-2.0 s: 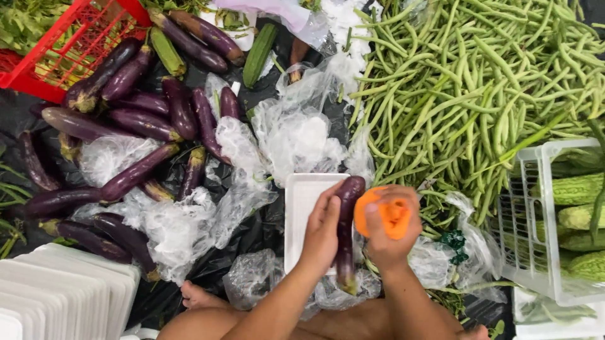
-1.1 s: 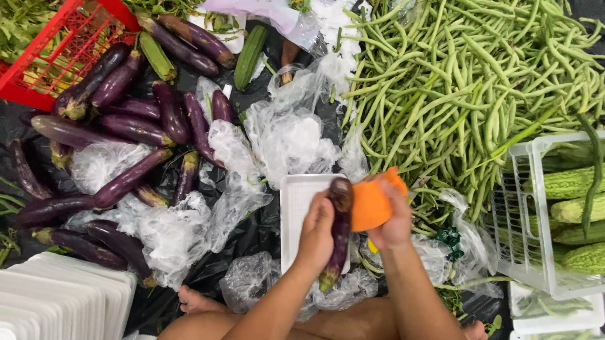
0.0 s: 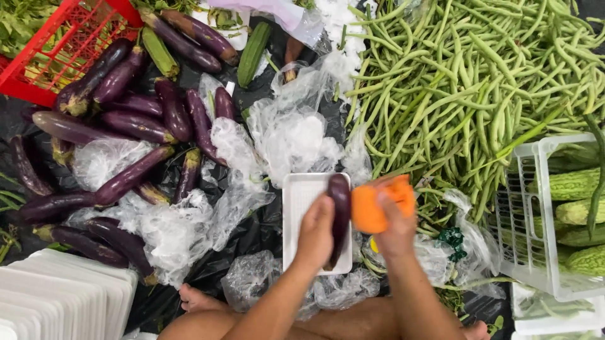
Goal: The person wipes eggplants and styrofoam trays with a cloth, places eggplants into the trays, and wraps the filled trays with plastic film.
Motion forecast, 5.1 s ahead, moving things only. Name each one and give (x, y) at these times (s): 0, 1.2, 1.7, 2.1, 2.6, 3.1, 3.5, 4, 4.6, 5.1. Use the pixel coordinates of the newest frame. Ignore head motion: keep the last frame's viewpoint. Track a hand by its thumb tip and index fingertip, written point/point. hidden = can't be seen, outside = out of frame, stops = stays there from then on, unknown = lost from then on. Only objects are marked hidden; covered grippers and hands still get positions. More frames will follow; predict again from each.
orange cloth: (380, 205) (398, 198) (318, 236) (385, 204) (335, 220) (361, 210) (374, 204) (341, 224) (384, 203) (378, 205)
slender dark purple eggplant: (338, 217) (356, 221) (267, 204) (347, 235) (298, 213) (323, 222) (336, 221) (285, 205) (315, 241) (305, 221)
left hand: (332, 199)/(339, 191) (356, 216)/(351, 216) (221, 174)/(249, 178) (346, 207)/(338, 196) (271, 188)/(271, 178) (303, 187)/(329, 201) (311, 199)/(333, 193) (270, 181)/(265, 183) (310, 191)/(293, 182) (314, 201)/(292, 179)
right hand: (384, 191)/(386, 188) (422, 179)/(411, 181) (297, 243)/(305, 233) (393, 186)/(387, 186) (324, 216)/(327, 215) (355, 200)/(350, 200) (359, 195)/(364, 194) (321, 228)/(333, 219) (355, 205)/(361, 203) (359, 197)/(362, 199)

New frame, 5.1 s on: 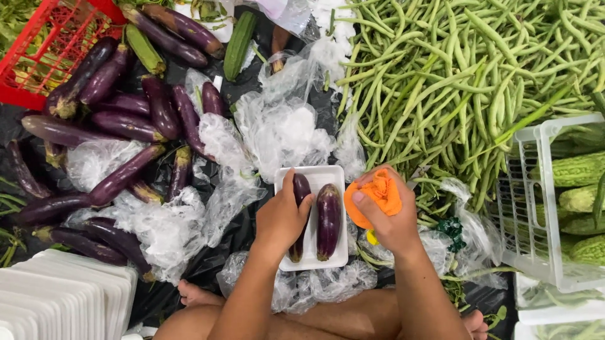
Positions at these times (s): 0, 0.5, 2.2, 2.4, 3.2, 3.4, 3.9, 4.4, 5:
orange cloth: (374, 197) (368, 199) hidden outside outside outside outside outside outside
slender dark purple eggplant: (300, 215) (307, 213) (300, 247) stops
clear plastic film: (233, 274) (233, 274) (233, 274) (233, 274) (233, 274) (233, 277) (232, 283) (229, 294) (278, 290)
left hand: (311, 193)/(288, 171) (317, 211)/(295, 175) (304, 307)/(300, 276) (271, 313)/(266, 284) (247, 334)/(238, 304) (262, 264)/(247, 244) (209, 286)/(203, 269) (201, 286)/(207, 277) (256, 286)/(248, 276)

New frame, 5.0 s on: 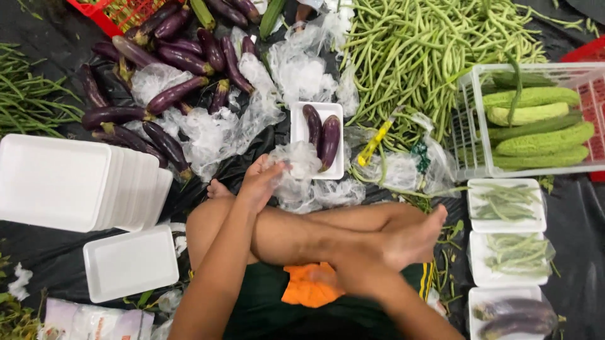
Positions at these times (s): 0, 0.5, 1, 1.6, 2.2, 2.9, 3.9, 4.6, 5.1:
slender dark purple eggplant: (314, 127) (314, 127) (314, 127) (314, 127) (314, 127) (314, 127) (314, 127) (310, 134) (309, 151)
plump purple eggplant: (330, 142) (330, 142) (330, 142) (330, 142) (330, 142) (330, 142) (330, 142) (325, 163) (323, 181)
white styrofoam tray: (318, 140) (318, 140) (318, 140) (318, 140) (318, 140) (318, 140) (318, 140) (313, 149) (313, 169)
clear plastic film: (295, 167) (318, 95) (343, 98) (320, 119) (320, 128) (312, 125) (315, 115) (315, 125) (317, 141)
left hand: (280, 165)/(274, 161) (316, 119)/(298, 119) (304, 117)/(321, 125) (273, 104)/(303, 130) (315, 139)/(323, 142) (292, 121)/(288, 125) (294, 112)/(288, 109) (292, 122)/(293, 126) (293, 139)/(298, 144)
right hand: (321, 269)/(312, 254) (330, 113)/(322, 117) (387, 98)/(372, 116) (343, 129)/(326, 135) (344, 120)/(339, 118) (334, 127)/(335, 129) (338, 116)/(337, 120) (344, 124)/(341, 129) (344, 142)/(337, 150)

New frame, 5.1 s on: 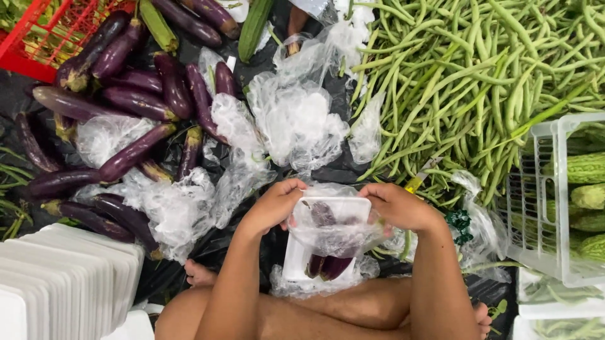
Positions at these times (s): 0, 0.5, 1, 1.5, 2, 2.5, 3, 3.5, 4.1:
slender dark purple eggplant: (320, 236) (325, 222) (347, 190) (345, 198) (348, 191) (325, 169) (314, 158) (291, 150) (258, 141)
plump purple eggplant: (341, 249) (345, 238) (371, 207) (374, 209) (376, 201) (352, 172) (331, 159) (288, 148) (267, 129)
white styrofoam tray: (327, 238) (328, 224) (349, 195) (350, 201) (351, 194) (322, 170) (315, 161) (293, 151) (275, 143)
clear plastic film: (333, 222) (333, 202) (353, 186) (356, 185) (360, 179) (341, 159) (333, 156) (301, 152) (280, 146)
left hand: (298, 194)/(307, 193) (302, 183)/(305, 176) (299, 174)/(297, 170) (331, 183)/(319, 207) (325, 171)/(319, 185) (292, 151)/(291, 164) (279, 150)/(289, 161) (257, 150)/(276, 151) (235, 159)/(260, 147)
right hand: (370, 198)/(360, 207) (365, 189)/(356, 192) (397, 153)/(383, 157) (393, 153)/(381, 159) (401, 152)/(392, 155) (401, 164)/(389, 153) (415, 167)/(406, 143) (355, 216)/(329, 207) (332, 211)/(326, 202)

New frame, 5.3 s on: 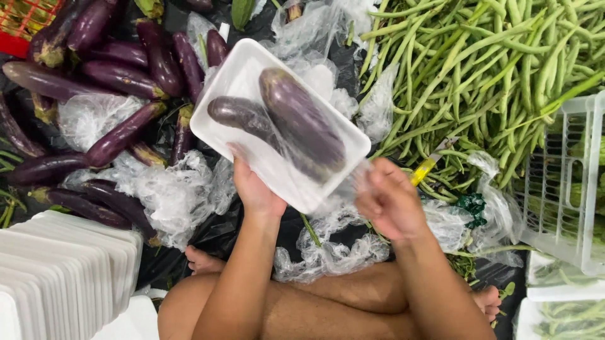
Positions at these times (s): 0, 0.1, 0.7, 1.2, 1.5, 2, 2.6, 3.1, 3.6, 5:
slender dark purple eggplant: (255, 126) (258, 127) (263, 119) (282, 128) (300, 135) (270, 127) (274, 140) (290, 151) (343, 149) (564, 289)
plump purple eggplant: (302, 119) (305, 122) (304, 111) (321, 119) (344, 133) (314, 122) (319, 138) (330, 161) (376, 163) (558, 312)
white styrofoam tray: (281, 126) (282, 126) (283, 121) (288, 124) (301, 130) (287, 126) (293, 133) (305, 149) (341, 155) (557, 295)
clear plastic film: (291, 132) (294, 133) (290, 127) (292, 126) (303, 130) (300, 131) (296, 135) (305, 149) (341, 155) (557, 295)
left hand: (231, 145)/(257, 125) (230, 145)/(257, 124) (233, 143)/(261, 126) (242, 141)/(271, 127) (259, 144)/(284, 136) (228, 142)/(263, 124) (236, 139)/(266, 124) (245, 136)/(279, 123) (289, 153)/(315, 149) (545, 332)/(506, 285)
right hand: (375, 173)/(371, 180) (384, 169)/(380, 176) (375, 162)/(367, 163) (368, 160)/(365, 154) (372, 156)/(369, 151) (402, 147)/(400, 152) (366, 185)/(352, 181) (381, 173)/(371, 159) (405, 161)/(379, 153) outside/(568, 320)

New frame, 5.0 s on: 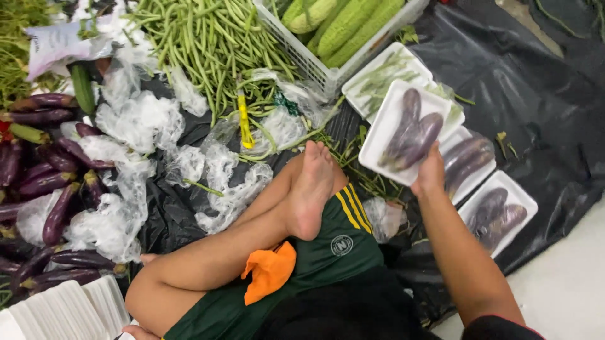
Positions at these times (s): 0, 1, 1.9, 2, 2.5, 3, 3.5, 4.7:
slender dark purple eggplant: (405, 125) (386, 71) (371, 81) stops
plump purple eggplant: (421, 141) (394, 86) (380, 96) stops
white styrofoam tray: (408, 131) (385, 78) (371, 89) stops
clear plastic film: (408, 131) (385, 78) (371, 89) stops
left hand: (299, 146)/(319, 146) (296, 166)/(316, 128) (147, 315)/(137, 315) (145, 319)/(135, 318) outside (266, 336)/(276, 314) (209, 240)/(209, 242) (188, 237)/(193, 242)
right hand: (436, 143)/(420, 139) (393, 85)/(409, 89) (331, 266)/(328, 262) (329, 261)/(326, 256) (273, 198)/(270, 196) (278, 198)/(280, 195) (267, 198)/(273, 189) (216, 106)/(214, 88)

